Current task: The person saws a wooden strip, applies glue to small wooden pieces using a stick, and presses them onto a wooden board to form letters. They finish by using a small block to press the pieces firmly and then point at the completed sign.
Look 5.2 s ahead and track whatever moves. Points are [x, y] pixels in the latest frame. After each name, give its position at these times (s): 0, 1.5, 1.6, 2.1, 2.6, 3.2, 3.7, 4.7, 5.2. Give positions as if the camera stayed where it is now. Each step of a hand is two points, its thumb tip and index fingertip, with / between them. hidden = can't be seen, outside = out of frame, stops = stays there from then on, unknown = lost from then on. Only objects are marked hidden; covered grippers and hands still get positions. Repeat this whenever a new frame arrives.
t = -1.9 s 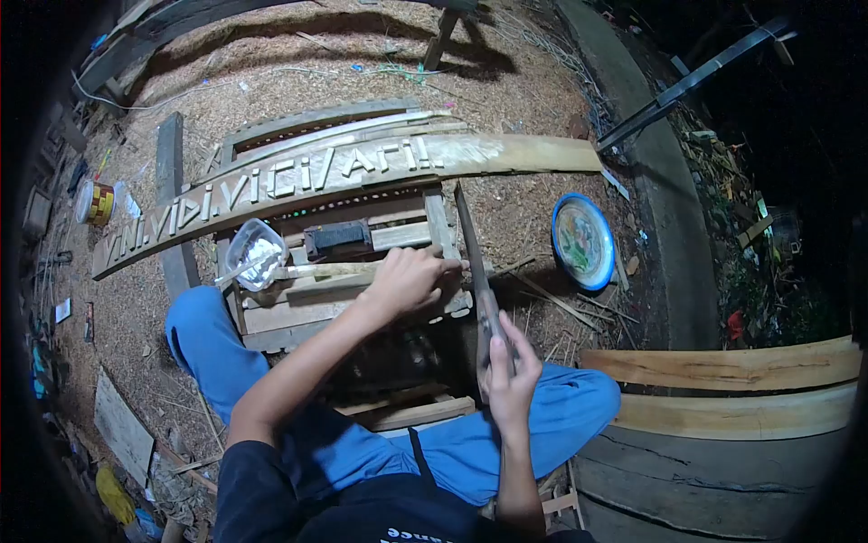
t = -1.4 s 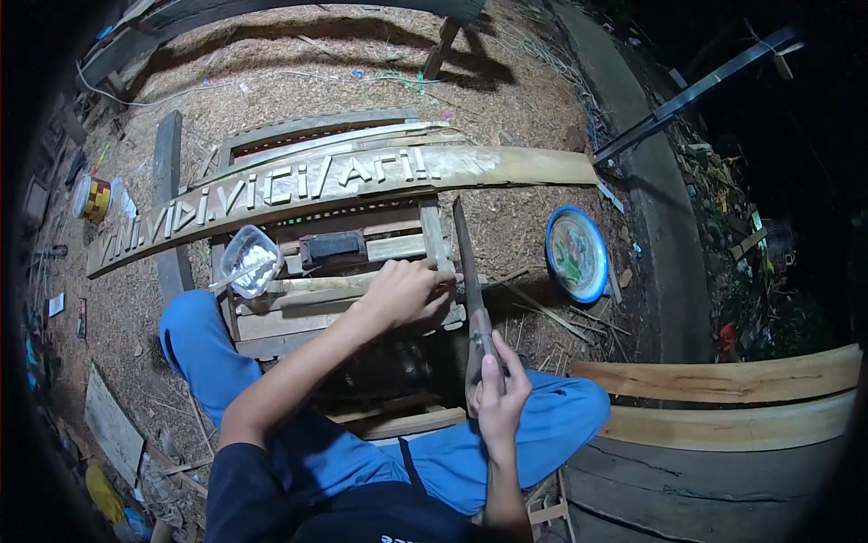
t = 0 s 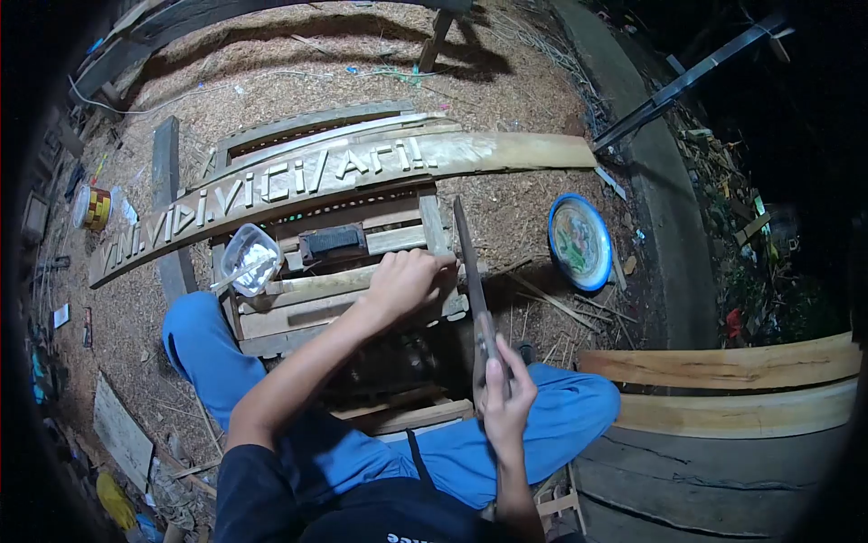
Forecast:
hand saw with brown handle: [477, 299] [476, 290] [478, 300] [474, 288] [474, 281] [475, 284] [481, 305] [507, 309] [494, 296]
left hand: [431, 280]/[448, 260] [432, 282]/[444, 264] [431, 281]/[446, 259] [428, 280]/[442, 261] [432, 284]/[449, 261] [436, 279]/[448, 262] [436, 277]/[446, 261] [453, 273]/[449, 260] [448, 265]/[443, 255]
right hand: [492, 358]/[493, 336] [488, 346]/[491, 324] [487, 344]/[491, 322] [484, 345]/[488, 324] [484, 335]/[488, 314] [489, 333]/[494, 308] [495, 360]/[501, 334] [524, 362]/[525, 337] [511, 352]/[512, 328]

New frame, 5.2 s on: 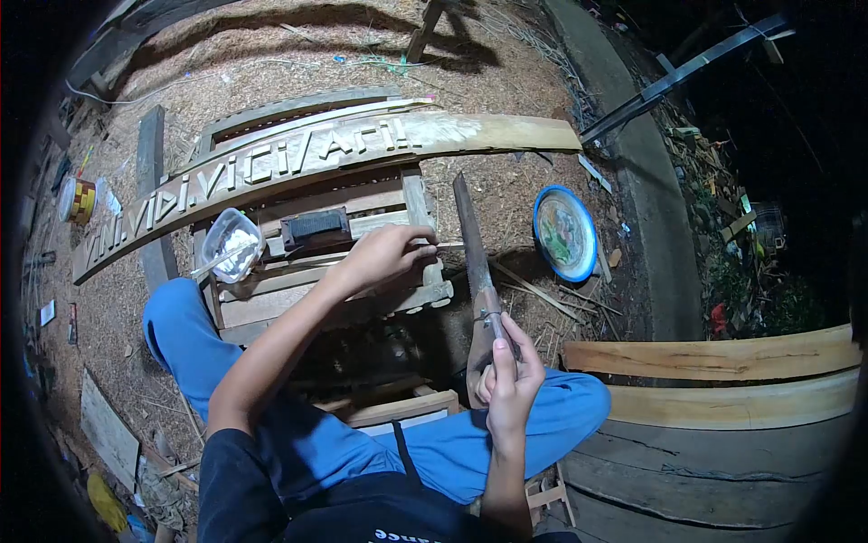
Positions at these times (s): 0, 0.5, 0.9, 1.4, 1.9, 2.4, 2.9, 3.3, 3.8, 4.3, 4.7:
hand saw with brown handle: [480, 280] [479, 285] [464, 273] [463, 279] [461, 267] [463, 270] [469, 290] [462, 254] [462, 261] [470, 288] [467, 279]
long thin wooden strip: [342, 258] [344, 253] [345, 260] [342, 262] [345, 263] [347, 267] [346, 265] [343, 264] [344, 266] [351, 272] [354, 278]
left hand: [432, 249]/[428, 239] [429, 254]/[440, 239] [424, 257]/[434, 244] [417, 259]/[430, 239] [417, 263]/[431, 242] [418, 265]/[433, 243] [416, 259]/[427, 242] [417, 258]/[429, 242] [417, 256]/[434, 239] [418, 271]/[434, 251] [422, 272]/[437, 251]
right hand: [498, 337]/[499, 313] [496, 338]/[498, 315] [481, 330]/[480, 309] [477, 331]/[479, 310] [474, 315]/[477, 296] [479, 326]/[480, 306] [488, 345]/[484, 327] [478, 299]/[476, 283] [477, 313]/[480, 294] [486, 340]/[486, 319] [484, 326]/[484, 308]

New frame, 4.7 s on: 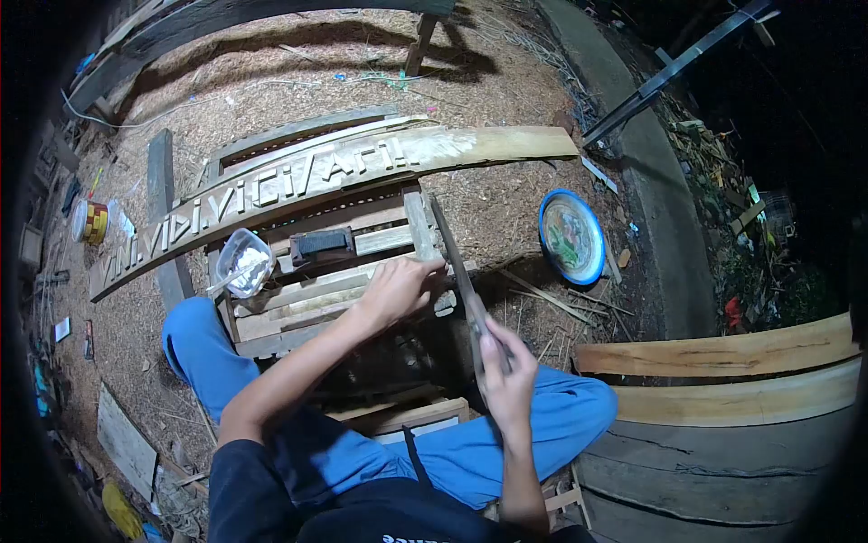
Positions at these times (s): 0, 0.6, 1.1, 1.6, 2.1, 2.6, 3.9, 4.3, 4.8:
hand saw with brown handle: [467, 289] [468, 292] [472, 300] [466, 281] [490, 256] [239, 236] [221, 321] [165, 313] [165, 313]
long thin wooden strip: [361, 292] [358, 296] [360, 289] [358, 291] [352, 290] [172, 295] [155, 289] [168, 300] [177, 312]
left hand: [425, 283]/[439, 263] [426, 280]/[434, 268] [426, 278]/[435, 261] [425, 277]/[434, 264] [417, 266]/[413, 249] [221, 271]/[212, 252] [190, 267]/[184, 252] [205, 279]/[200, 263] [227, 285]/[221, 271]
right hand: [484, 333]/[484, 315] [488, 339]/[489, 321] [495, 347]/[493, 329] [487, 319]/[486, 304] [509, 341]/[528, 304] [376, 289]/[361, 238] [308, 331]/[285, 312] [259, 262]/[239, 245] [262, 266]/[249, 249]

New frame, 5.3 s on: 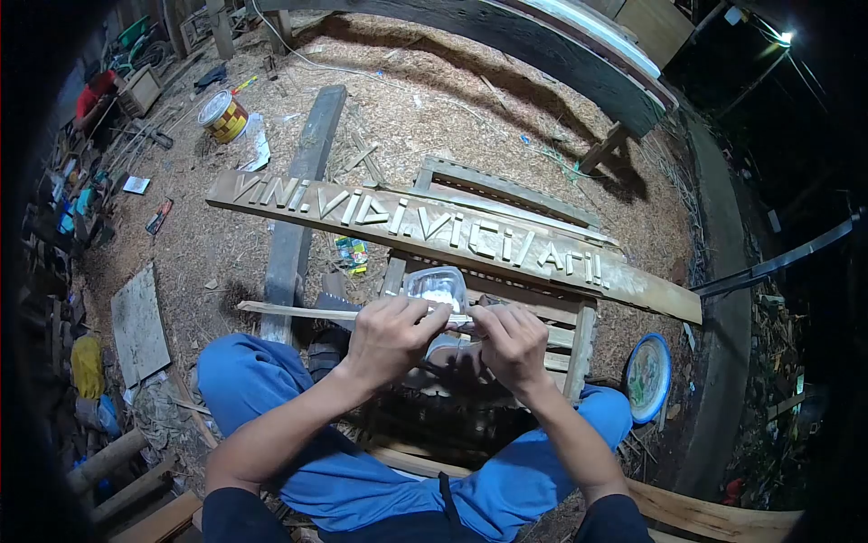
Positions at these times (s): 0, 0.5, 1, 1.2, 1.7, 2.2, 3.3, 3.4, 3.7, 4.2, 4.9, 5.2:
long thin wooden strip: [357, 316] [355, 322] [368, 320] [369, 306] [371, 293] [368, 309] [356, 298] [354, 297] [363, 295] [356, 304] [375, 293] [361, 299]
left hand: [436, 325]/[445, 303] [441, 321]/[437, 311] [458, 312]/[456, 297] [466, 306]/[462, 291] [460, 315]/[456, 298] [452, 318]/[454, 303] [434, 332]/[438, 322] [431, 334]/[437, 324] [416, 345]/[433, 335] [435, 323]/[448, 306] [447, 326]/[461, 310] [437, 334]/[445, 319]
right hand: [476, 319]/[473, 309] [477, 315]/[475, 304] [484, 303]/[490, 295] [491, 301]/[492, 291] [486, 313]/[488, 300] [482, 313]/[486, 308] [474, 339]/[463, 329] [471, 342]/[460, 330] [467, 351]/[452, 341] [470, 322]/[471, 312] [481, 326]/[475, 316] [468, 335]/[461, 322]

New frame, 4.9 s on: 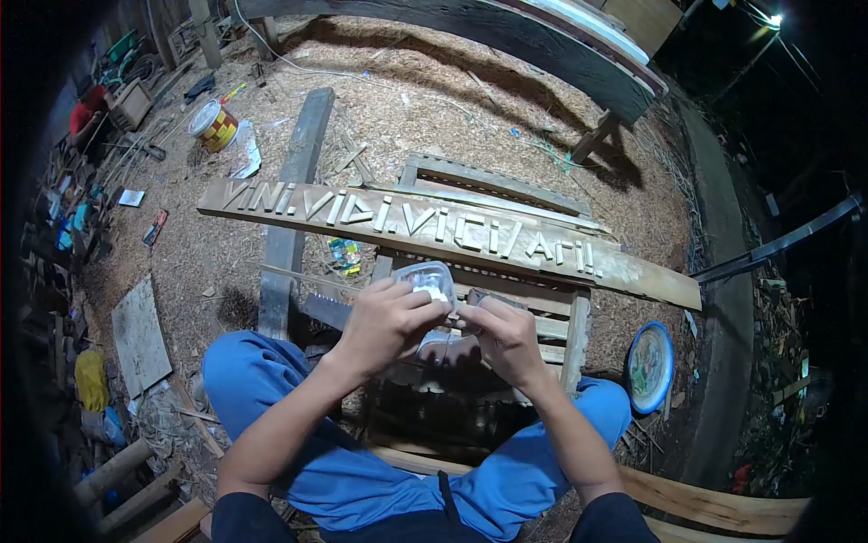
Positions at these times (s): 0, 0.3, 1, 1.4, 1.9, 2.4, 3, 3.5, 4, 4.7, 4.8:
long thin wooden strip: [358, 291] [344, 298] [341, 304] [346, 287] [353, 301] [343, 321] [329, 318] [328, 310] [338, 290] [405, 290] [424, 293]
left hand: [432, 321]/[445, 304] [422, 330]/[430, 314] [416, 334]/[420, 321] [427, 317]/[435, 299] [448, 303]/[446, 285] [439, 316]/[428, 299] [428, 335]/[418, 309] [426, 335]/[415, 315] [419, 331]/[426, 315] [435, 304]/[441, 290] [438, 303]/[444, 291]
right hand: [467, 320]/[460, 310] [455, 330]/[446, 316] [451, 331]/[446, 323] [457, 320]/[455, 308] [466, 308]/[472, 285] [455, 318]/[462, 295] [442, 332]/[443, 303] [443, 337]/[443, 313] [446, 330]/[441, 314] [503, 313]/[504, 301] [512, 307]/[516, 299]

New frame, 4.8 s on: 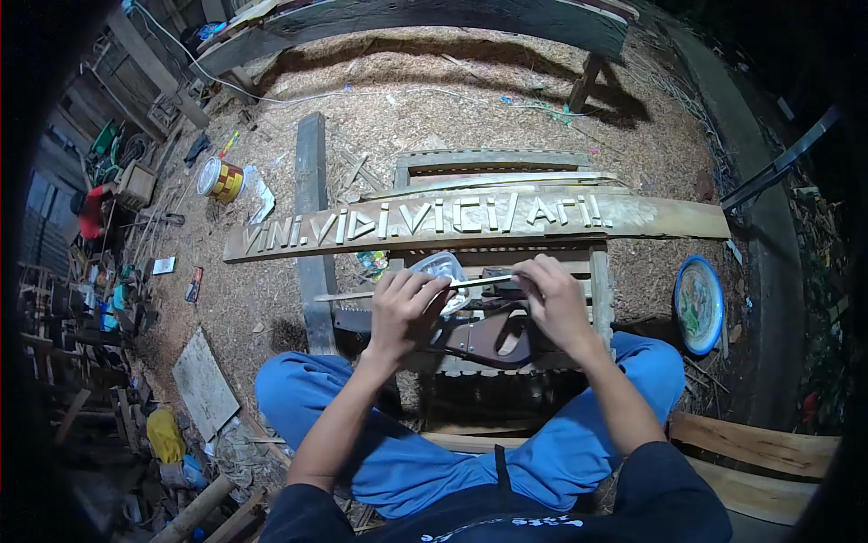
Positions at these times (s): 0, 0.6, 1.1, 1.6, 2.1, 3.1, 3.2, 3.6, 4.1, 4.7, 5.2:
long thin wooden strip: [423, 288] [490, 269] [530, 273] [543, 269] [576, 274] [537, 267] stops
small cut wooden piece: hidden hidden hidden hidden hidden [443, 258] [442, 263] [398, 269] [376, 276] [392, 267] [401, 269]
thin glue applicator stick: hidden hidden hidden hidden hidden hidden hidden [418, 293] [417, 291] [457, 277] [457, 277]
left hand: [445, 292]/[446, 280] [483, 280]/[494, 265] [473, 266]/[477, 258] [479, 274]/[485, 255] [464, 273]/[465, 256] [436, 281]/[434, 257] [433, 288]/[433, 267] [394, 277]/[388, 267] [373, 279]/[369, 273] [391, 275]/[393, 256] [400, 280]/[397, 251]
right hand: [517, 279]/[518, 271] [543, 281]/[545, 273] [569, 288]/[576, 283] [564, 275]/[566, 275] [525, 269]/[530, 237] [445, 268]/[450, 213] [446, 275]/[443, 224] [445, 296]/[434, 282] [442, 296]/[433, 282] [458, 287]/[450, 269] [452, 285]/[447, 267]

